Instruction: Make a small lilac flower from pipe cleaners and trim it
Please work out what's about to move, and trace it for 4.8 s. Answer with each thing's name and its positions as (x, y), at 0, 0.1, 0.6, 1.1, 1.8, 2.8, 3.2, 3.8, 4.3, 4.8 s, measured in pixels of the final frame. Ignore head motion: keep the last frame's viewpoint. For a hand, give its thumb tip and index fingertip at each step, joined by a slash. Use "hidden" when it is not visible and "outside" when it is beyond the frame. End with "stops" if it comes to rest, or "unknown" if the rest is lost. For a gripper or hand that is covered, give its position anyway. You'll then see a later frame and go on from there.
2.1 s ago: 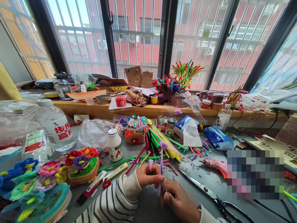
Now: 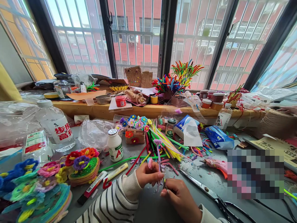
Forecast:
lilac pipe cleaner flower: (160, 163) (160, 163) (162, 165) (162, 166) (162, 165) (162, 166) (161, 167) (161, 171) stops
right hand: (161, 191)/(171, 199) (161, 189)/(171, 199) (168, 192)/(161, 201) (164, 192)/(169, 202) (169, 192)/(163, 203) (164, 191)/(170, 200) (163, 191)/(171, 200) (167, 195)/(169, 207) (164, 192)/(169, 204) (168, 194)/(168, 208)

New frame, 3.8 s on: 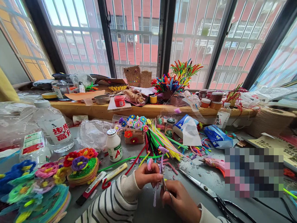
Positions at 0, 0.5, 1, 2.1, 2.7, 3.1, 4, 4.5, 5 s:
left hand: (164, 176)/(156, 178) (164, 172)/(158, 176) (164, 174)/(157, 179) (162, 170)/(157, 177) (164, 174)/(158, 179) (164, 173)/(157, 180) (164, 174)/(158, 182) (163, 172)/(157, 180) (164, 177)/(158, 183)
right hand: (166, 194)/(168, 207) (163, 192)/(168, 204) (167, 193)/(167, 207) (168, 192)/(166, 209) (167, 190)/(165, 207) (165, 190)/(169, 204) (168, 191)/(170, 203) (162, 189)/(173, 198) (168, 191)/(167, 205)

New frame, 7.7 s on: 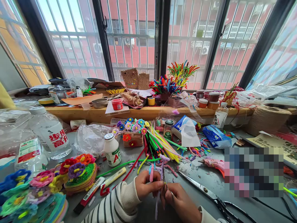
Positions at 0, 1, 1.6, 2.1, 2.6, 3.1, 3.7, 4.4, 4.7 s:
left hand: (165, 182)/(158, 190) (164, 181)/(159, 187) (165, 182)/(159, 187) (164, 174)/(160, 182) stops
right hand: (169, 193)/(165, 209) (165, 190)/(165, 208) (164, 187)/(167, 205) (161, 189)/(165, 203) (160, 191)/(166, 205) (161, 190)/(169, 205) (161, 189)/(171, 202) (161, 189)/(167, 206) (162, 187)/(170, 202)

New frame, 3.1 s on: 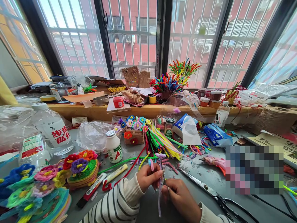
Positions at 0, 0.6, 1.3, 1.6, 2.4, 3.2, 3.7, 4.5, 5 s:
lilac pipe cleaner flower: (161, 173) (160, 172) (161, 172) (161, 172) (161, 173) (156, 166) (156, 162) (149, 154) (150, 154)
small metal scissors: (164, 181) (165, 181) (165, 182) (165, 181) (165, 183) (167, 178) (170, 179) (162, 191) (159, 196)
left hand: (165, 171)/(160, 178) (164, 171)/(160, 178) (165, 171)/(160, 178) (164, 171)/(161, 178) (166, 172)/(160, 178) (158, 163)/(158, 171) (157, 162)/(158, 164) (152, 161)/(154, 159) (153, 162)/(157, 161)
right hand: (163, 186)/(169, 201) (162, 185)/(171, 198) (162, 186)/(167, 202) (163, 183)/(171, 198) (162, 188)/(170, 202) (165, 183)/(168, 200) (161, 186)/(161, 194) (168, 211)/(160, 219) (166, 215)/outside

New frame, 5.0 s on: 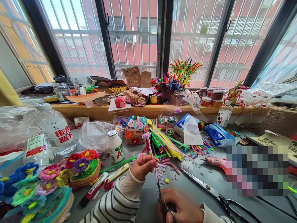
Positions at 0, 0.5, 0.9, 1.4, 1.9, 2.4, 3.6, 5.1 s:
small metal scissors: (161, 196) (162, 198) (161, 195) (161, 194) (163, 189) (163, 194) (163, 191) hidden
left hand: (155, 162)/(158, 161) (157, 163)/(158, 162) (154, 159)/(155, 157) (154, 159)/(154, 156) (153, 157)/(152, 154) (155, 160)/(156, 159) (154, 158)/(155, 157) (154, 159)/(155, 161)
right hand: (168, 216)/outside (167, 217)/(169, 222) (159, 210)/(173, 212) (163, 206)/(170, 217) (161, 198)/(173, 209) (167, 209)/(166, 217) (159, 201)/(174, 207) unknown

